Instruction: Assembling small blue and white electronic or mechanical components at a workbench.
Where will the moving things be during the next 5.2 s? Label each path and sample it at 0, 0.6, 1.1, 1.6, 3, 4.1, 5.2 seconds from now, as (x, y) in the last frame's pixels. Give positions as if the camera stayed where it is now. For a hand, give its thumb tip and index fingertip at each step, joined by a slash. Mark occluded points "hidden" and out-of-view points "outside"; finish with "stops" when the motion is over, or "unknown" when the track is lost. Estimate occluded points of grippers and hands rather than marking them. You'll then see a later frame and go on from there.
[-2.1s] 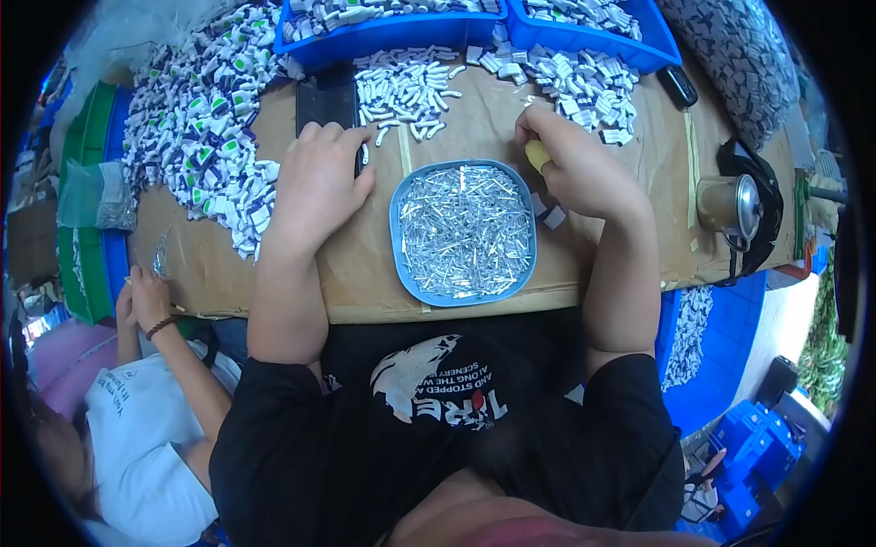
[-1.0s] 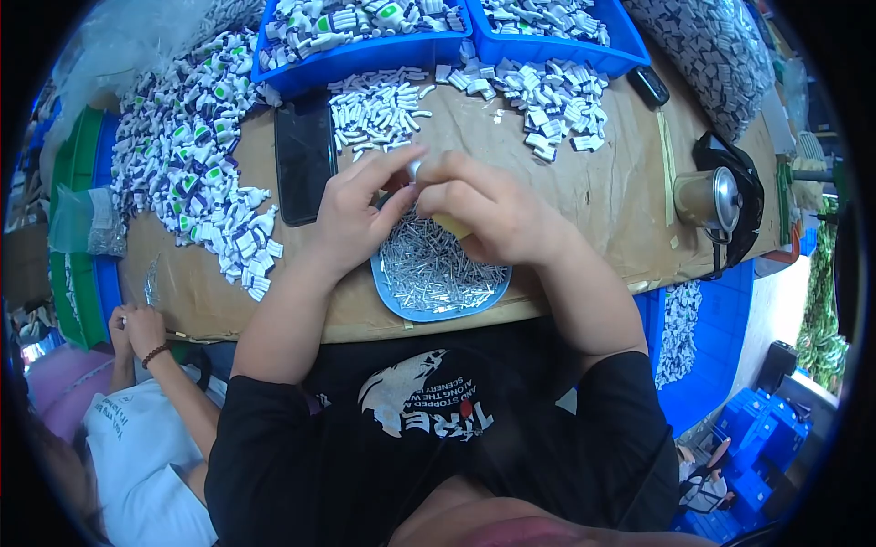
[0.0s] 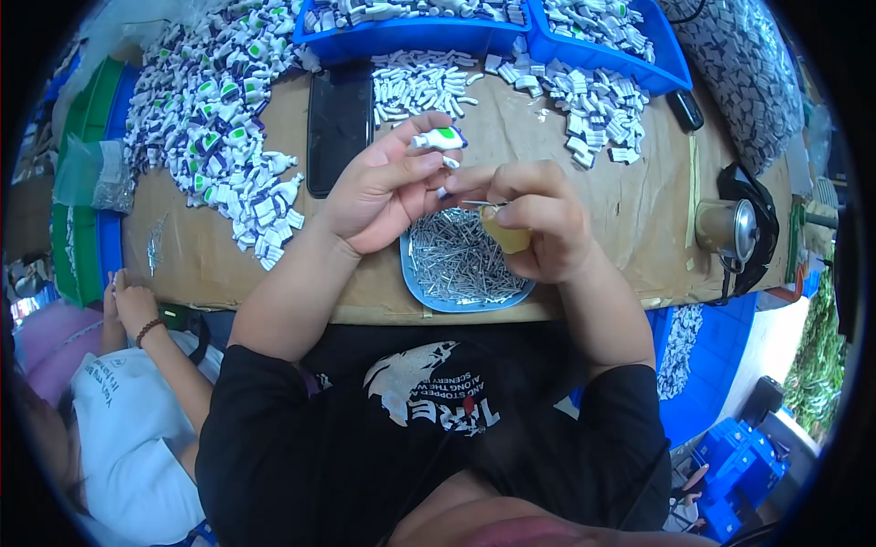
white and purple plastic body with green spot: (439, 138) (451, 164) (455, 170) (458, 174) (474, 139) (465, 144) (474, 140)
thin metal pin: (475, 202) (482, 164) (477, 171) hidden hidden hidden hidden
small curved white plastic lever: hidden hidden hidden hidden (427, 142) (441, 148) (450, 146)
left hand: (427, 153)/(445, 120) (450, 213)/(473, 182) (445, 207)/(468, 191) (445, 201)/(465, 189) (422, 159)/(389, 118) (425, 153)/(402, 140) (439, 163)/(444, 138)
right hand: (492, 226)/(494, 214) (499, 181)/(517, 149) (497, 186)/(494, 173) (491, 183)/(492, 162) (485, 187)/(485, 164) (473, 189)/(473, 160) (471, 188)/(482, 171)

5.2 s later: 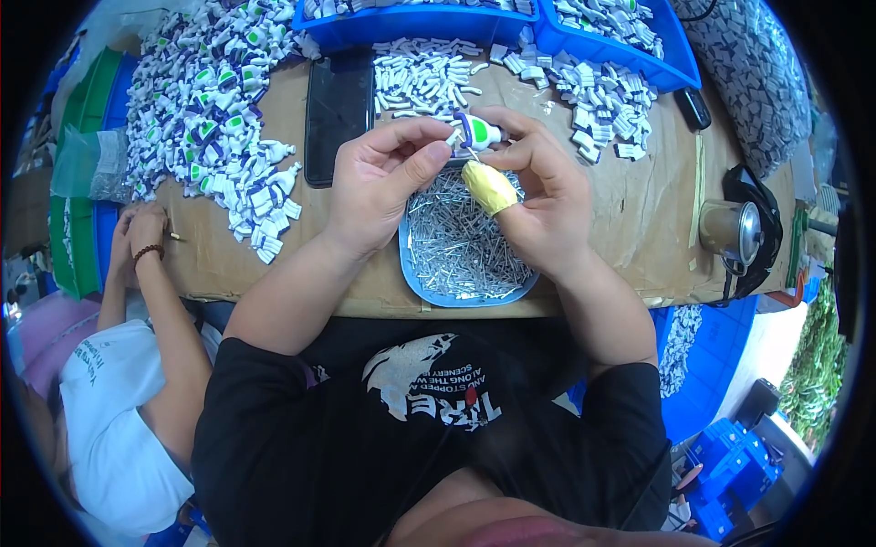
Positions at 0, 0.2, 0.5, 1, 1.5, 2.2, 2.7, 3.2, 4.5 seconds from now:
white and purple plastic body with green spot: (478, 131) (478, 133) (474, 138) (478, 139) (475, 146) (470, 153) (465, 172) (471, 185) (467, 169)
ribbed white and purple plastic cap: hidden hidden hidden (410, 146) (430, 126) (440, 156) (442, 171) (451, 188) (446, 173)
left hand: (441, 154)/(447, 129) (442, 152)/(449, 130) (444, 157)/(458, 134) (422, 146)/(412, 114) (410, 127)/(405, 94) (423, 141)/(425, 118) (427, 156)/(428, 137) (437, 173)/(434, 156) (435, 162)/(439, 148)
right hand: (474, 180)/(485, 163) (475, 180)/(486, 163) (474, 182)/(482, 165) (473, 185)/(469, 112) (479, 188)/(461, 118) (473, 190)/(458, 137) (485, 195)/(443, 142) (490, 196)/(443, 151) (483, 195)/(445, 147)

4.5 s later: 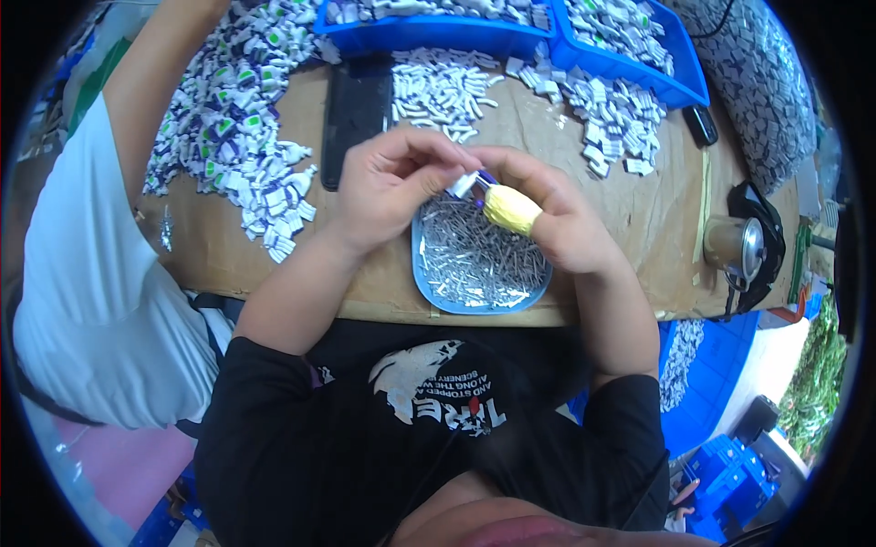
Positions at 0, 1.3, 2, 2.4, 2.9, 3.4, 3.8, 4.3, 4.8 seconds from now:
white and purple plastic body with green spot: (483, 182) (493, 170) (499, 178) (495, 193) (496, 189) (486, 182) (460, 194) (478, 168) (490, 188)
ribbed white and purple plastic cap: (463, 185) (471, 159) (481, 173) hidden hidden hidden hidden (460, 163) (476, 181)
left hand: (453, 173)/(458, 160) (456, 157)/(475, 147) (481, 172)/(480, 170) (491, 187)/(485, 174) (491, 177)/(483, 179) (474, 160)/(474, 171) (451, 172)/(455, 174) (444, 149)/(449, 174) (471, 177)/(483, 186)
right hand: (498, 207)/(462, 159) (498, 199)/(478, 138) (499, 202)/(487, 151) (484, 204)/(486, 162) (497, 203)/(503, 166) (487, 199)/(494, 160) (479, 218)/(465, 176) (483, 209)/(483, 143) (489, 204)/(490, 174)

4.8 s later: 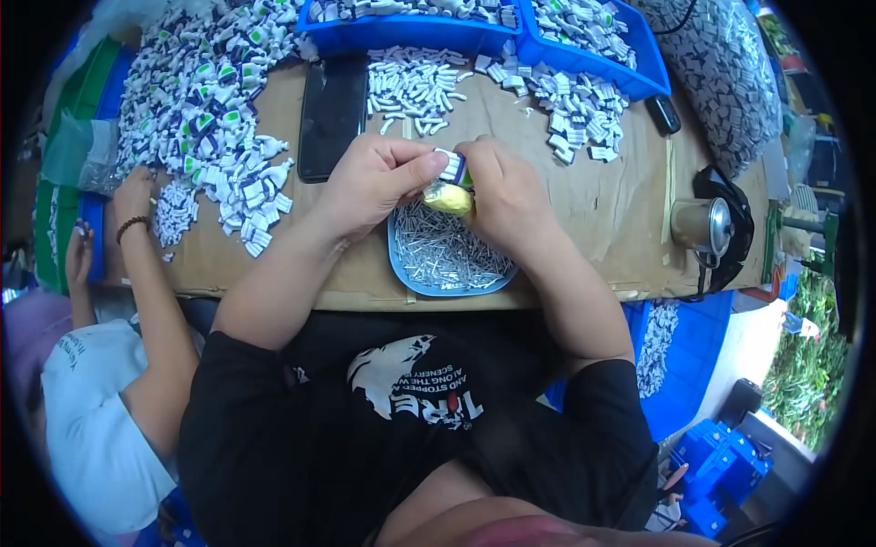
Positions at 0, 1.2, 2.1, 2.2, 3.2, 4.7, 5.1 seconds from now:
left hand: (443, 160)/(454, 170) (267, 98)/(256, 75) (286, 93)/(274, 76) (287, 92)/(275, 75) (313, 90)/(318, 80) (455, 125)/(452, 113) (464, 148)/(461, 132)
right hand: (460, 189)/(461, 159) (459, 248)/(428, 229) (451, 249)/(432, 235) (451, 251)/(433, 236) (464, 245)/(455, 229) (504, 152)/(501, 125) (504, 154)/(494, 136)

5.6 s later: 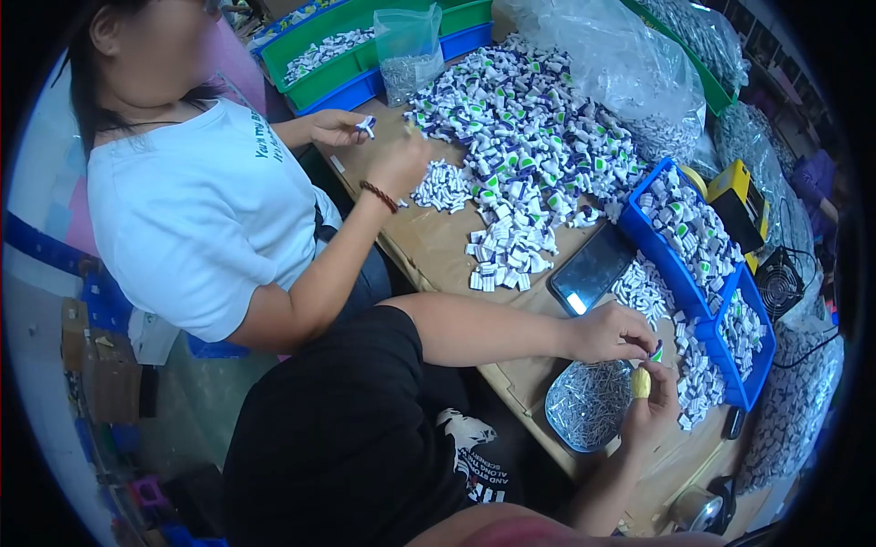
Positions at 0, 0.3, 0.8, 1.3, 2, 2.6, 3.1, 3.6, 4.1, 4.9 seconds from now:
white and purple plastic body with green spot: (654, 353) (654, 356) (671, 349) (700, 353) (653, 371) (695, 358) (689, 372) (658, 345) (651, 352) (663, 360)
ribbed white and purple plastic cap: hidden hidden hidden (624, 417) (624, 417) (651, 373) hidden hidden hidden (653, 327)
left hand: (639, 359)/(647, 351) (638, 364)/(648, 355) (651, 349)/(658, 343) (628, 309)/(635, 304) (638, 335)/(645, 327) (637, 363)/(645, 360) (625, 385)/(639, 382) (648, 346)/(650, 341) (645, 351)/(648, 342) (645, 330)/(661, 320)
right hand: (642, 378)/(647, 364) (635, 380)/(643, 369) (658, 366)/(690, 341) (682, 363)/(709, 349) (648, 398)/(654, 367) (679, 374)/(701, 348) (686, 384)/(708, 350) (651, 366)/(663, 336) (648, 378)/(664, 343) (655, 367)/(670, 347)

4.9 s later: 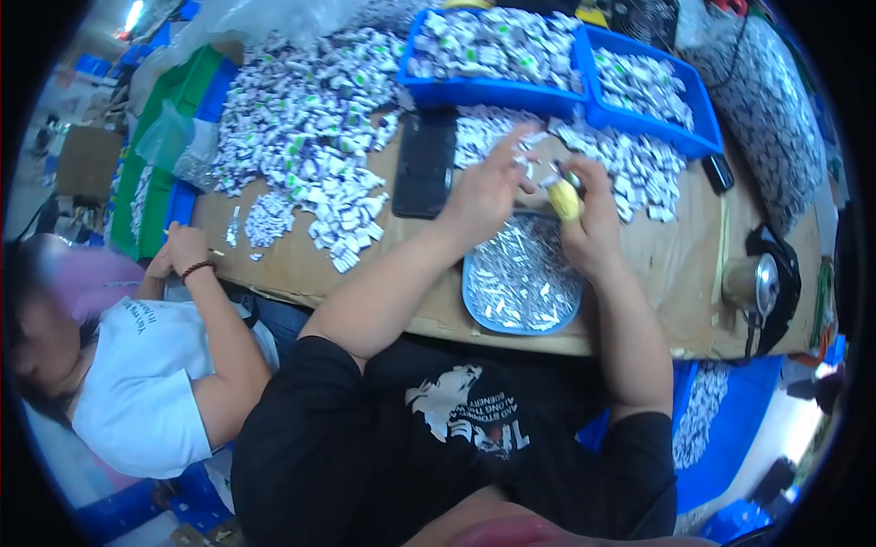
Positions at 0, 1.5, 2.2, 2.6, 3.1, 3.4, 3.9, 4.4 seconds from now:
white and purple plastic body with green spot: (567, 179) (539, 191) (523, 177) (514, 176) (551, 188) (540, 188) (548, 193) (553, 213)
ribbed white and purple plastic cap: (524, 160) (528, 183) (516, 173) (508, 173) (535, 185) (532, 190) (536, 191) (542, 209)
left hand: (519, 169)/(528, 145) (518, 167)/(529, 172) (499, 162)/(510, 165) (484, 158)/(496, 162) (521, 181)/(526, 181) (529, 185)/(531, 182) (534, 175)/(540, 189) (541, 189)/(543, 215)
right hand: (566, 192)/(561, 162) (530, 208)/(533, 168) (546, 200)/(541, 167) (537, 196)/(536, 166) (552, 205)/(548, 178) (548, 201)/(540, 173) (536, 210)/(547, 175) (528, 227)/(550, 201)

